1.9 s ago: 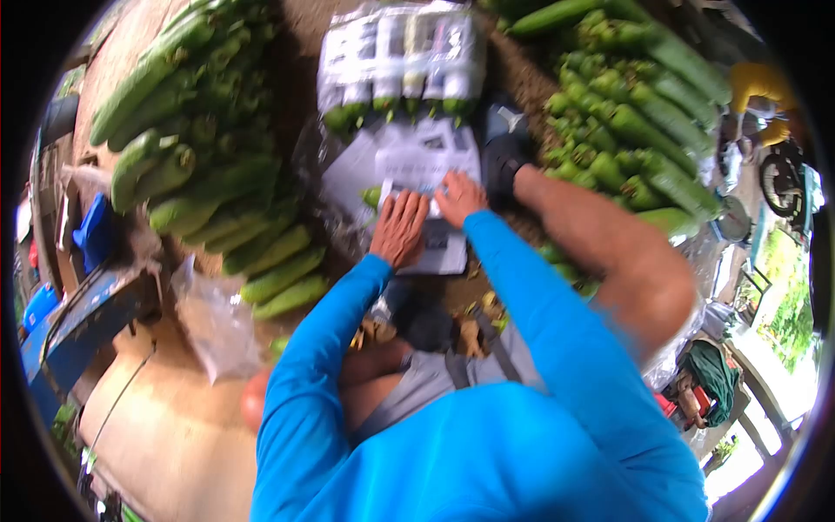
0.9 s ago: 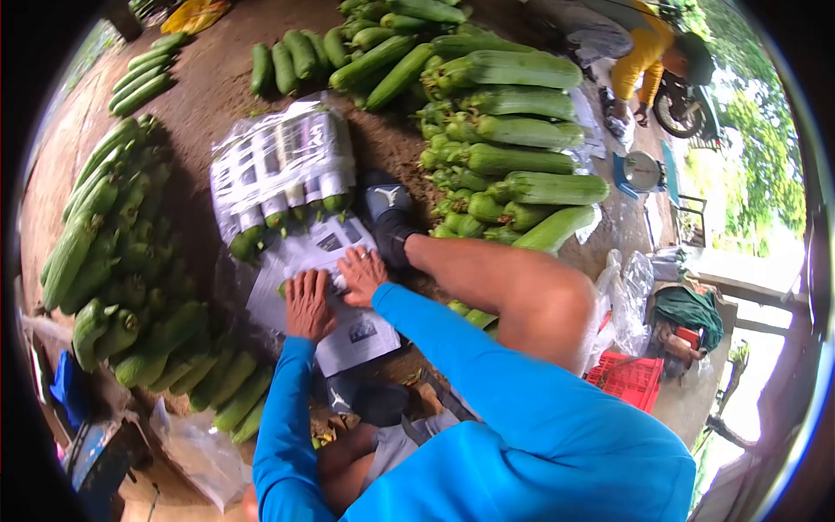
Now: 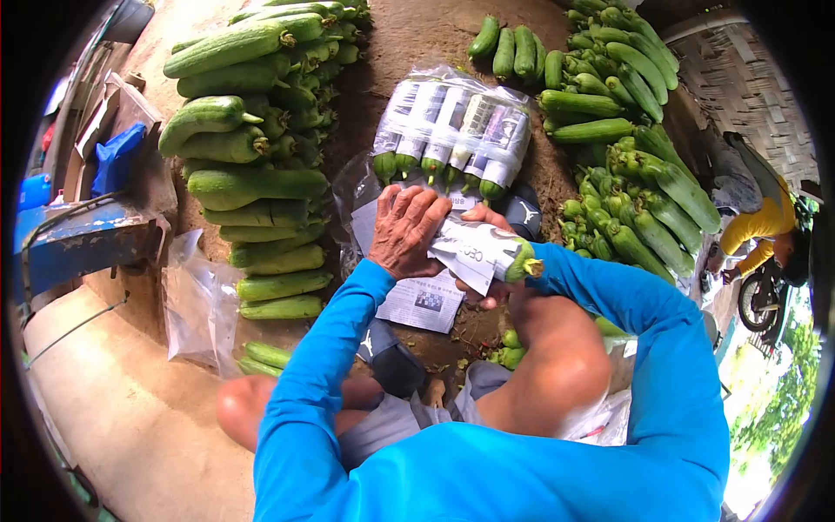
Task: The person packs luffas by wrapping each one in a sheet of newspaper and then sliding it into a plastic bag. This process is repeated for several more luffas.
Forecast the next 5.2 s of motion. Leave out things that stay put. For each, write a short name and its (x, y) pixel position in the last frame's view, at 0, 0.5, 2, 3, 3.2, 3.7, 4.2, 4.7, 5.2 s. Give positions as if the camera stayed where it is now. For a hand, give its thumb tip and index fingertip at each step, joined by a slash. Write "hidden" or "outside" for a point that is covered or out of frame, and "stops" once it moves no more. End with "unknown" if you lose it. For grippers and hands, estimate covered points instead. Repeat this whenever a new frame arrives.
green luffa: (463, 243) (430, 207) hidden hidden hidden hidden hidden hidden hidden
newspaper sheet: (467, 248) (432, 200) hidden hidden hidden hidden hidden hidden hidden
slender green luffa: hidden hidden (266, 365) (266, 365) (274, 433) (284, 429) (289, 417) (250, 423) (250, 308)
left hand: (439, 250)/(447, 197) (429, 219)/(417, 183) (301, 288)/(294, 284) (250, 384)/(253, 386) (264, 395)/(271, 399) (288, 395)/(272, 400) (305, 396)/(304, 405) (258, 405)/(254, 407) (241, 286)/(242, 254)
right hand: (462, 215)/(440, 251) (471, 143)/(479, 127) (446, 201)/(435, 180) (423, 300)/(414, 259) (433, 296)/(421, 261) (441, 297)/(431, 262) (439, 293)/(429, 260) (400, 309)/(410, 265) (426, 328)/(417, 284)

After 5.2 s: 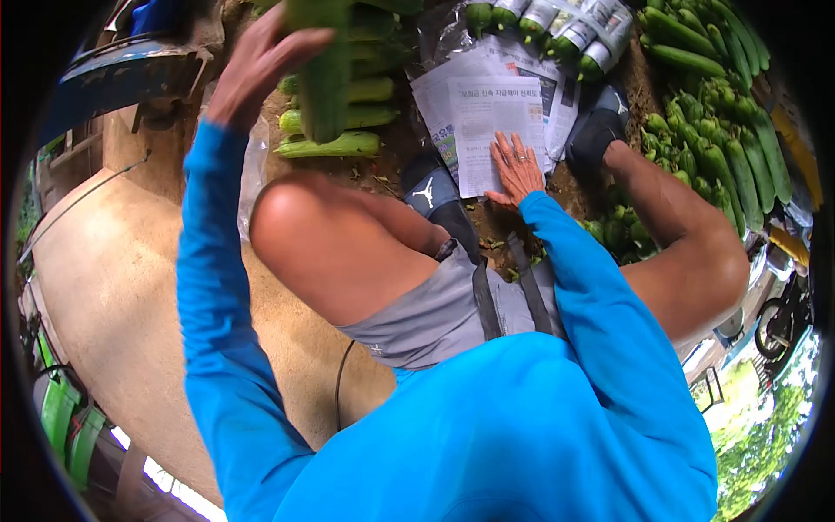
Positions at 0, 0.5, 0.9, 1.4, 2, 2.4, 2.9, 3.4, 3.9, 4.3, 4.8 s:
slender green luffa: (321, 65) (504, 128) (488, 132) (490, 129) (488, 129) (490, 129) (464, 94) (384, 101) (307, 118) (327, 100) (327, 100)
thick green luffa: (306, 226) (306, 226) (306, 226) (306, 226) (306, 226) (306, 226) (306, 226) (309, 224) (285, 246) (248, 164) (328, 129)
left hand: (317, 41)/(323, 21) (520, 143)/(502, 122) (506, 135)/(497, 125) (475, 162)/(473, 159) (476, 170)/(479, 154) (449, 183)/(437, 170) (221, 209)/(234, 216) (303, 219)/(298, 231) (275, 253)/(287, 234) (244, 177)/(256, 153) (304, 159)/(293, 97)
right hand: (493, 192)/(494, 140) (503, 189)/(496, 153) (505, 185)/(505, 153) (497, 171)/(501, 148) (495, 143)/(501, 130) (491, 145)/(490, 115) (456, 112)/(473, 94) (431, 147)/(439, 133) (332, 120)/(334, 95) (262, 181)/(286, 153) (347, 87)/(350, 107)

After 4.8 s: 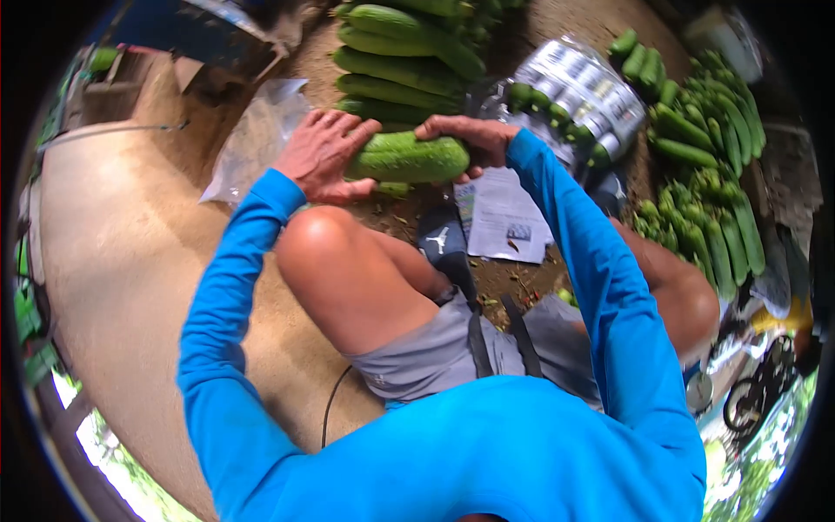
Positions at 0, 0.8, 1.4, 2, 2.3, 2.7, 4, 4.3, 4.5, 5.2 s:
thick green luffa: (391, 157) (481, 160) (490, 172) (492, 174) (492, 174) (492, 174) (492, 174) (492, 174) (495, 172) (512, 205)
newspaper sheet: (508, 213) (508, 213) (508, 213) (512, 184) (512, 182) (513, 180) (513, 182) (517, 171) (520, 169) (520, 178)
left hand: (364, 175)/(372, 118) (491, 172)/(458, 159) (495, 187)/(476, 167) (486, 238)/(495, 221) (482, 236)/(492, 221) (484, 237)/(496, 221) (497, 230)/(500, 216) (504, 216)/(496, 210) (509, 185)/(502, 164) (515, 217)/(509, 194)
right hand: (423, 126)/(415, 144) (502, 207)/(512, 182) (520, 237)/(519, 206) (523, 231)/(525, 213) (525, 225)/(529, 219) (526, 219)/(532, 214) (518, 226)/(520, 217) (531, 217)/(532, 206) (534, 227)/(531, 210) (529, 234)/(533, 225)

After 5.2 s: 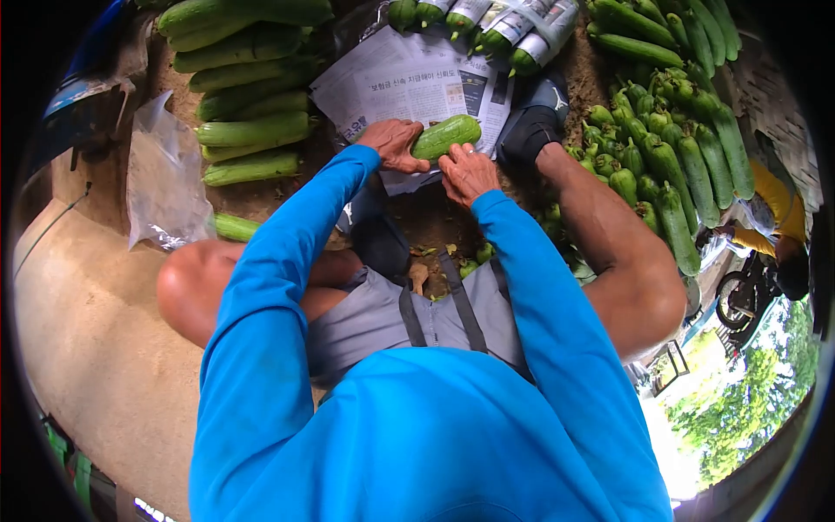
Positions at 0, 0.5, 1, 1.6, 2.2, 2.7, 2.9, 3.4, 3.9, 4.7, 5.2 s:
thick green luffa: (424, 142) (428, 148) (415, 121) (431, 98) (415, 88) (468, 114) (475, 71) (425, 49) (451, 34) (483, 10) hidden
newspaper sheet: (417, 115) (419, 112) (416, 99) (429, 91) (407, 81) (477, 106) (483, 52) (435, 33) (464, 21) outside hidden
clear plastic bag of wrapped luffas: (502, 22) (502, 22) (502, 22) (502, 22) (502, 22) (502, 22) (502, 22) outside outside outside outside
left hand: (423, 162)/(412, 134) (416, 153)/(419, 121) (428, 156)/(427, 116) (428, 111)/(416, 80) (418, 127)/(426, 86) (443, 138)/(453, 68) (453, 85)/(451, 26) (408, 17)/(413, 19) outside/(461, 0) outside (505, 11)/outside
right hand: (446, 175)/(448, 165) (444, 167)/(443, 156) (435, 109)/(440, 103) (447, 111)/(439, 75) (440, 103)/(436, 70) (475, 73)/(442, 107) (487, 40)/(479, 83) outside outside outside outside

